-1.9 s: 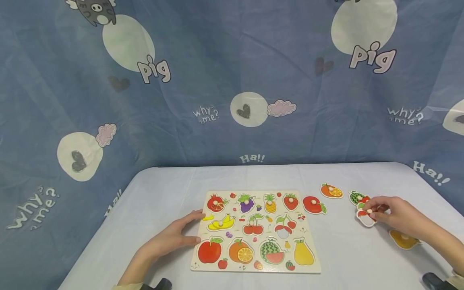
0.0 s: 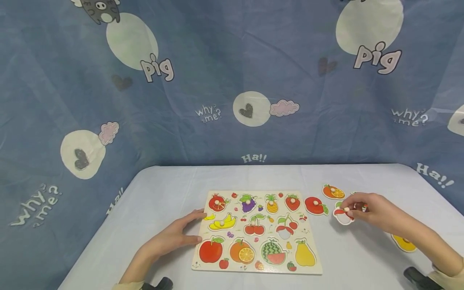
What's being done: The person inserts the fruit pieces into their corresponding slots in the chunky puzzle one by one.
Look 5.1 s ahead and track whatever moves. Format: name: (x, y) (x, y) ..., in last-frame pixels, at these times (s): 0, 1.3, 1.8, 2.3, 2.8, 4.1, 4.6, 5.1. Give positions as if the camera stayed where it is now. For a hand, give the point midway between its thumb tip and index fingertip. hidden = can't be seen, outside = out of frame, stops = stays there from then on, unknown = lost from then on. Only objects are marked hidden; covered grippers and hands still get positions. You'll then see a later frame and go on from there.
red and white lychee puzzle piece: (344, 213) (325, 216) (318, 216) (311, 219) (304, 222) (286, 229) stops
right hand: (337, 211) (319, 213) (313, 213) (305, 215) (298, 218) (280, 224) stops

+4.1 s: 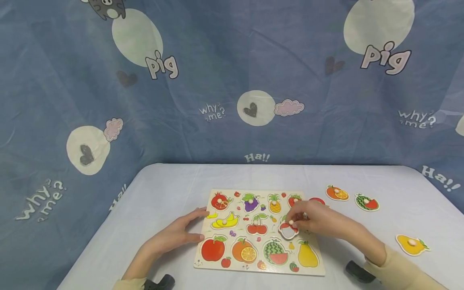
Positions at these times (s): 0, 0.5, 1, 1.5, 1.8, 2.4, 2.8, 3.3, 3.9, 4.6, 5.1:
red apple puzzle piece: (317, 202) (317, 202) (317, 202) (317, 202) (317, 202) (317, 202) (318, 206) (318, 206) (317, 204) (316, 206) (309, 209)
right hand: (283, 224) (281, 225) (281, 223) (291, 213) (300, 207) (309, 203) (309, 204) (309, 205) (308, 202) (307, 204) (300, 206)

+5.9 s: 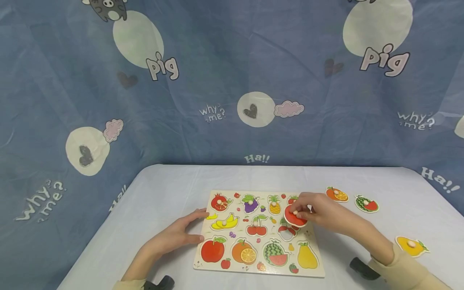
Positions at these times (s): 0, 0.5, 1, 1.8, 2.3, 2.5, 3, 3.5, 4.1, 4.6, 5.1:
red apple puzzle piece: (296, 216) (285, 223) (279, 229) (263, 235) (254, 237) (251, 239) (241, 239) (232, 239) (222, 240) (216, 246) (213, 251)
right hand: (286, 214) (274, 222) (268, 227) (253, 233) (244, 236) (240, 237) (231, 237) (222, 236) (212, 238) (208, 243) (205, 246)

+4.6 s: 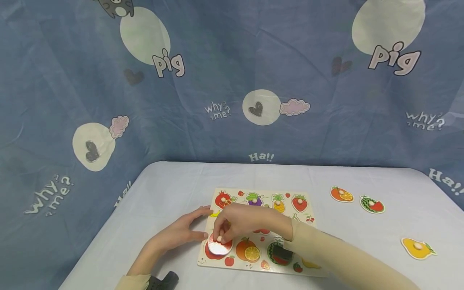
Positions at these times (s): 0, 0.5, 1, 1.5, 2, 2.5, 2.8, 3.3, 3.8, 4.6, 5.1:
right hand: (213, 240) (209, 244) (209, 245) (214, 238) (222, 229) (236, 223) (246, 220) (256, 213) (272, 204) (297, 192) (311, 192)

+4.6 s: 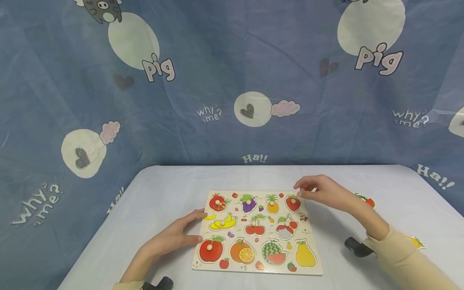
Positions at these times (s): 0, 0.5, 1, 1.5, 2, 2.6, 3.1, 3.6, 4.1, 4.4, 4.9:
right hand: (290, 192) (304, 191) (315, 188) (321, 191) (322, 191) (322, 192) (322, 192) (323, 193) (323, 193) (322, 194) (319, 195)

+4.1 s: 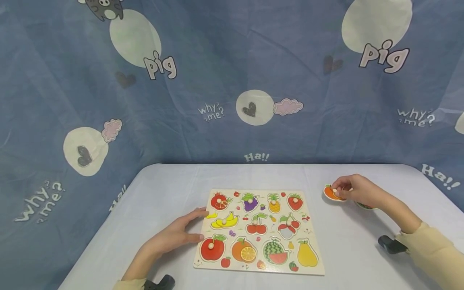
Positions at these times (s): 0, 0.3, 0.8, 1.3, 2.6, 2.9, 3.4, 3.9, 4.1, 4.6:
orange fruit puzzle piece: (334, 193) (334, 194) (330, 196) (325, 198) (311, 210) (308, 212) (302, 213) (294, 217) (290, 219) (282, 225)
right hand: (325, 193) (325, 193) (321, 194) (316, 197) (303, 208) (300, 210) (295, 212) (287, 216) (284, 219) (275, 223)

